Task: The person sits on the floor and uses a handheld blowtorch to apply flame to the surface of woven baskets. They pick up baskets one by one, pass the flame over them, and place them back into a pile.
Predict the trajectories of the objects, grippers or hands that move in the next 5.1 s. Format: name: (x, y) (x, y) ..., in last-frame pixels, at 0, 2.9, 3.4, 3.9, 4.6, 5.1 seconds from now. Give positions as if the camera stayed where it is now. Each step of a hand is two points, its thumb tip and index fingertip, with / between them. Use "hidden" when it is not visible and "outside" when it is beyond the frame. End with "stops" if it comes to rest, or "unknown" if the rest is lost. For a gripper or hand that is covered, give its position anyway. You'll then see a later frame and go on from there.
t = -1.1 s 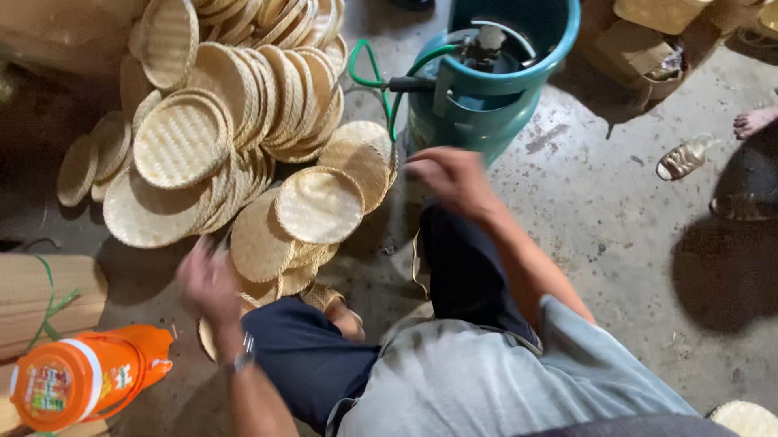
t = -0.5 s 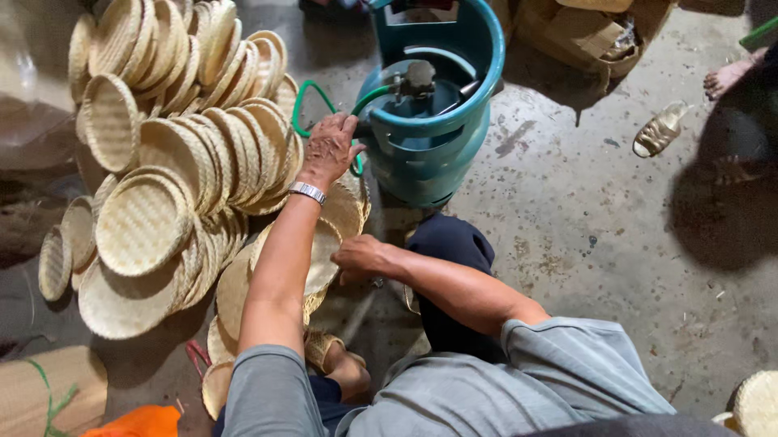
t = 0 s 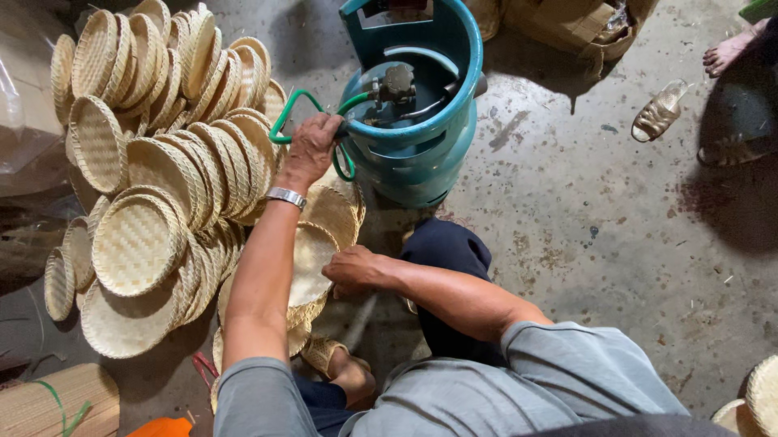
blowtorch with green hose: (336, 126) hidden (9, 274) (78, 301) (111, 299) (98, 267)
right hand: (340, 298)/(338, 279) (280, 248)/(278, 240) (354, 291)/(345, 274) (390, 85)/(405, 74) (377, 107)/(408, 86) (383, 96)/(403, 91)

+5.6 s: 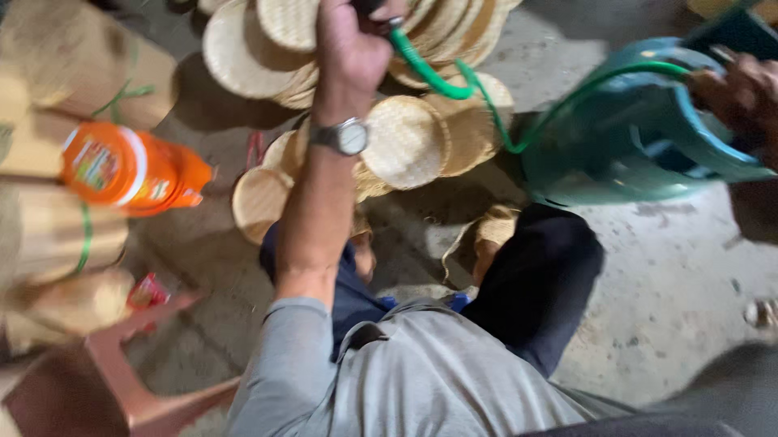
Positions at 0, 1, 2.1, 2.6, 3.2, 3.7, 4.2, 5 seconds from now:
blowtorch with green hose: (370, 7) outside hidden hidden (351, 117) (354, 114) (364, 104) (375, 100)
right hand: (664, 73)/(683, 91) (771, 44)/(774, 51) unknown

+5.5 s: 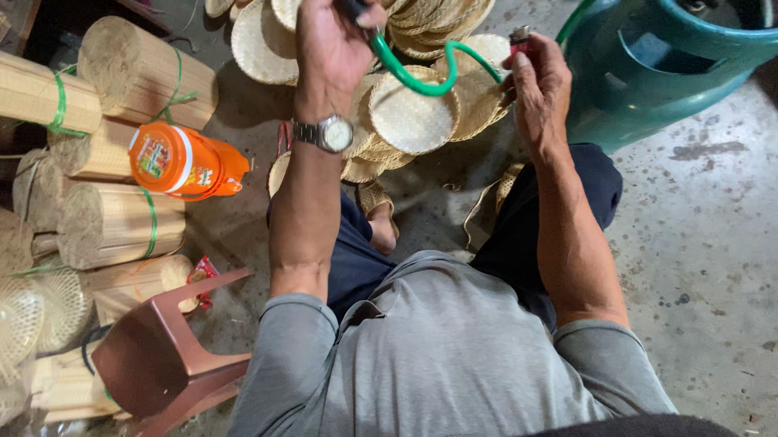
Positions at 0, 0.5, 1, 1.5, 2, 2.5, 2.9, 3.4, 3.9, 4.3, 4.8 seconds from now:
blowtorch with green hose: (353, 10) (417, 55) (408, 70) (430, 78) (434, 70) (441, 73) (440, 90) (493, 77) (482, 99) (480, 99) (475, 102)
red lighter: (519, 44) (456, 83) hidden hidden hidden hidden hidden (419, 118) (367, 44) outside outside
left hand: outside (438, 92)/(443, 87) (436, 109)/(434, 107) (465, 132)/(455, 121) (471, 133)/(463, 129) (472, 136)/(461, 136) (474, 129)/(462, 127) (431, 123)/(425, 85) (376, 51)/(379, 41) (360, 3)/outside outside
right hand: (521, 55)/(518, 37) (455, 95)/(457, 78) (445, 129)/(448, 110) (408, 90)/(455, 92) (426, 81)/(455, 98) (435, 85)/(459, 100) (428, 111)/(458, 105) (488, 100)/(487, 101) (470, 124)/(480, 127) (470, 122)/(478, 130) (467, 126)/(473, 132)

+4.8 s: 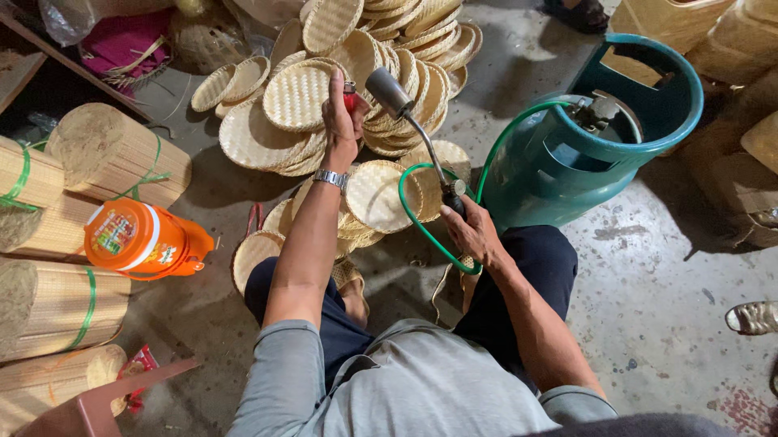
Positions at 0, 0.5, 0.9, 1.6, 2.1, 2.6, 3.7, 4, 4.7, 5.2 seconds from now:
blowtorch with green hose: (449, 191) (449, 189) (449, 187) (458, 177) (461, 107) (440, 120) (461, 127) (465, 138) (431, 144) (431, 153)
red lighter: (349, 98) (360, 90) (366, 88) (377, 132) (506, 121) (660, 77) hidden hidden hidden hidden
round woven basket: (382, 197) (382, 197) (382, 197) (382, 197) (382, 197) (382, 197) (382, 197) (382, 197) (382, 197) (366, 185)
left hand: (333, 74)/(357, 107) (344, 69)/(360, 85) (350, 60)/(366, 85) (369, 119)/(385, 130) (501, 133)/(500, 124) (644, 68)/(642, 69) (623, 117)/(635, 89) (430, 192)/(430, 178) (363, 206)/(344, 207) (353, 204)/(350, 207)
right hand: (444, 208)/(447, 214) (443, 208)/(447, 214) (444, 207)/(447, 212) (450, 197)/(456, 200) (456, 169)/(459, 160) (438, 182)/(439, 173) (460, 167)/(459, 159) (456, 162)/(456, 166) (426, 162)/(432, 168) (431, 168)/(435, 176)

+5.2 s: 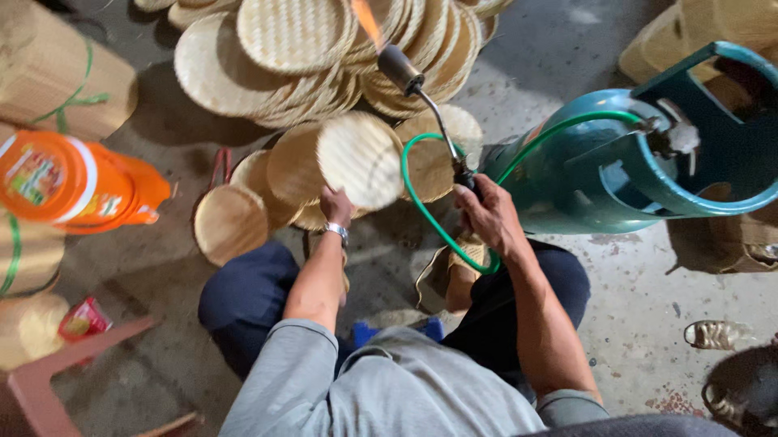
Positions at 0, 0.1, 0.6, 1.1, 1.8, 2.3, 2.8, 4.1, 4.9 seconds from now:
blowtorch with green hose: (459, 166) (457, 174) (399, 229) (412, 235) (453, 215) (406, 204) (409, 237) (445, 198) (424, 188)
round woven basket: (361, 160) (337, 149) (268, 124) (220, 142) (272, 150) (332, 159) (311, 143) (325, 191) (309, 174)
left hand: (343, 181)/(339, 183) (323, 175)/(320, 179) (258, 179)/(252, 170) (215, 196)/(215, 189) (241, 197)/(242, 187) (288, 192)/(289, 193) (273, 190)/(280, 181) (247, 199)/(246, 193) (290, 213)/(292, 197)
right hand: (457, 187)/(459, 195) (453, 193)/(458, 201) (403, 245)/(415, 240) (421, 259)/(430, 259) (452, 234)/(463, 246) (413, 228)/(424, 229) (417, 263)/(435, 258) (420, 226)/(443, 219) (426, 203)/(429, 222)

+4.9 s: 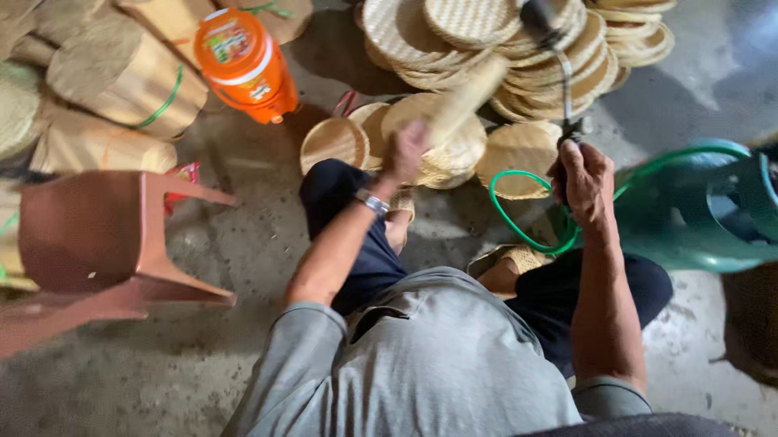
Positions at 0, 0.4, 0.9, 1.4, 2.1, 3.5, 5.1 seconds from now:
blowtorch with green hose: (569, 131) (561, 151) (555, 180) (538, 194) (533, 168) (502, 91) hidden
round woven basket: (462, 103) (440, 80) (417, 59) (405, 46) (425, 64) (140, 236) (140, 236)
brown plastic chair: (97, 243) (97, 243) (97, 243) (97, 243) (97, 243) (97, 243) outside
left hand: (431, 128)/(435, 119) (374, 94)/(382, 81) (342, 86)/(347, 66) (336, 75)/(336, 55) (375, 81)/(380, 65) (85, 281)/(51, 340) (104, 334)/(95, 346)
right hand: (566, 143)/(555, 165) (559, 164)/(556, 191) (552, 194)/(553, 213) (542, 206)/(547, 220) (540, 183)/(549, 196) (504, 107)/(514, 133) (530, 103)/(530, 124)

